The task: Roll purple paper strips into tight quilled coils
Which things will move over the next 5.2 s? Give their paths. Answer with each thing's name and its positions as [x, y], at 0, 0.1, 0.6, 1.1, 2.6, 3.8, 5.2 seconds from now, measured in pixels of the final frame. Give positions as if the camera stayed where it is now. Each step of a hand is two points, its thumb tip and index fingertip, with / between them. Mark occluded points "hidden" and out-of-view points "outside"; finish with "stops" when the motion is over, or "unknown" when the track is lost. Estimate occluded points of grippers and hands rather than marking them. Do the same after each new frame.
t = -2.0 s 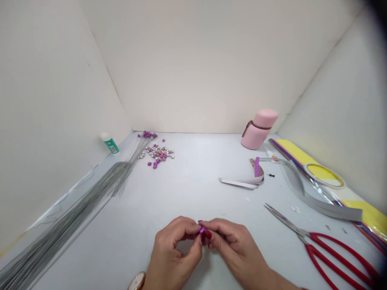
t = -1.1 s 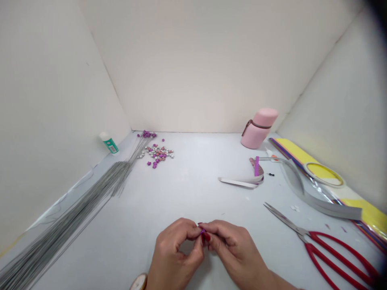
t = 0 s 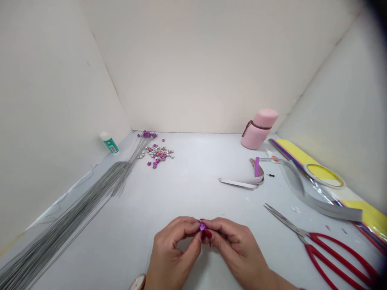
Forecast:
left hand: [198, 234]/[206, 230] [198, 234]/[205, 232] [198, 233]/[206, 230] [199, 234]/[208, 229] [199, 235]/[206, 230] [197, 228]/[204, 219] [197, 231]/[204, 224]

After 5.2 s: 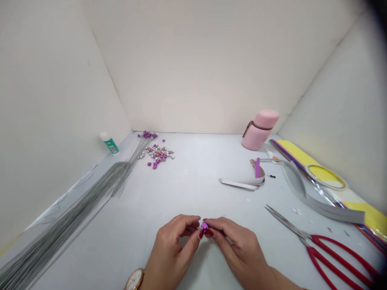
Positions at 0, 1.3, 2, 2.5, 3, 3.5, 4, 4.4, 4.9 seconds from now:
small purple paper star: [204, 226] [203, 226] [202, 229] [204, 227] [202, 229] [203, 228] [202, 223] [196, 215] hidden
left hand: [198, 233]/[204, 226] [198, 234]/[207, 228] [198, 235]/[205, 237] [199, 234]/[207, 234] [198, 234]/[205, 235] [199, 236]/[206, 232] [199, 228]/[207, 228] [193, 217]/[198, 216] [185, 226]/[197, 233]
right hand: [216, 231]/[202, 226] [214, 231]/[202, 227] [215, 235]/[201, 229] [215, 232]/[203, 228] [214, 233]/[201, 229] [213, 232]/[202, 231] [208, 224]/[205, 241] [208, 222]/[205, 241] [204, 227]/[203, 244]

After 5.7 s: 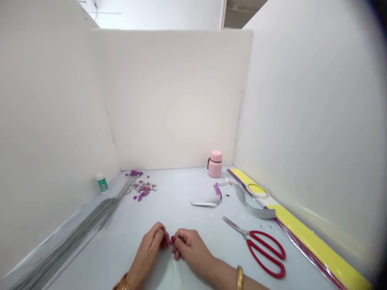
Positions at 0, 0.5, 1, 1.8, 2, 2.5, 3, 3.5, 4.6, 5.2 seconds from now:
left hand: [166, 227]/[169, 241] [173, 238]/[169, 252] [168, 232]/[169, 243] [188, 261]/[186, 235] [188, 261]/[186, 235] [187, 259]/[186, 239] [187, 260]/[186, 240] [187, 259]/[186, 238] [175, 266]/[184, 254] [151, 205]/[144, 197]
right hand: [175, 236]/[174, 248] [174, 239]/[174, 250] [175, 235]/[175, 244] [186, 219]/[188, 227] [185, 220]/[187, 227] [185, 219]/[187, 227] [184, 219]/[186, 227] [184, 218]/[185, 226] [185, 218]/[186, 227] [182, 219]/[184, 228]

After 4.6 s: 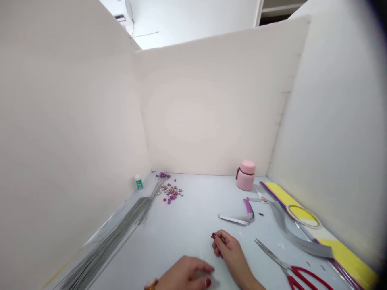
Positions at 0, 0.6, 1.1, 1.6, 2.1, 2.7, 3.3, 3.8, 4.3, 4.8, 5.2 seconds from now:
bundle of pink and purple paper strips: [249, 217] [249, 217] [249, 217] [249, 218] [247, 223] [233, 220] [250, 219] [254, 212] stops
purple paper strip with white back: hidden hidden hidden hidden hidden hidden [232, 283] [229, 270] [206, 229] [211, 229] [210, 228]
left hand: [207, 286]/[215, 275] [178, 213]/[172, 202] [184, 224]/[180, 213] [185, 225]/[182, 216] [186, 226]/[184, 217] [238, 253]/[225, 224] [237, 246]/[238, 258] [206, 227]/[207, 227] [179, 213]/[178, 210] [203, 231]/[211, 231] [202, 233]/[207, 228]
right hand: [214, 236]/[215, 245] [210, 235]/[212, 245] [215, 237]/[214, 243] [252, 206]/[249, 206] [248, 213]/[247, 211] [231, 209]/[233, 212] [248, 207]/[247, 205] [248, 206]/[252, 200] [219, 233]/[219, 245] [221, 231]/[213, 227] [216, 229]/[213, 224]

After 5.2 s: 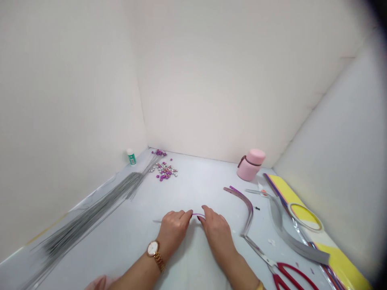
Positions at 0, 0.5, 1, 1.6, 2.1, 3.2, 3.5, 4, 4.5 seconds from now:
purple paper strip with white back: [198, 214] [195, 210] [194, 210] [193, 221] [190, 217] [194, 224] [198, 228] [189, 217] [200, 223]
left hand: [188, 218]/[195, 214] [184, 213]/[190, 206] [187, 211]/[191, 211] [199, 223]/[201, 221] [191, 209]/[191, 218] [186, 207]/[185, 216] [184, 206]/[184, 214] [188, 213]/[188, 216] [197, 224]/[198, 230]
right hand: [204, 216]/[202, 210] [206, 215]/[202, 219] [199, 213]/[196, 214] [201, 215]/[201, 215] [193, 221]/[194, 228] [194, 223]/[191, 220] [205, 211]/[202, 217] [190, 222]/[194, 234] [201, 212]/[199, 219]

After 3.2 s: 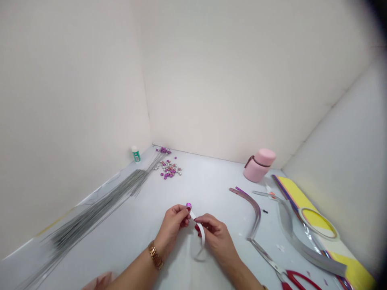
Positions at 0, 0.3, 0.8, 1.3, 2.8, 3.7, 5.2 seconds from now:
purple paper strip with white back: [198, 226] [202, 230] [194, 218] [204, 224] [206, 215] [206, 212] [208, 207]
left hand: [190, 207]/[189, 216] [188, 206]/[188, 214] [192, 213]/[192, 217] [201, 226]/[203, 232] [199, 227]/[205, 230] [201, 226]/[208, 232] [203, 226]/[207, 232]
right hand: [199, 225]/[195, 221] [210, 213]/[207, 219] [194, 223]/[198, 235] [206, 213]/[204, 221] [204, 215]/[207, 227] [204, 214]/[206, 225] [206, 215]/[206, 223]

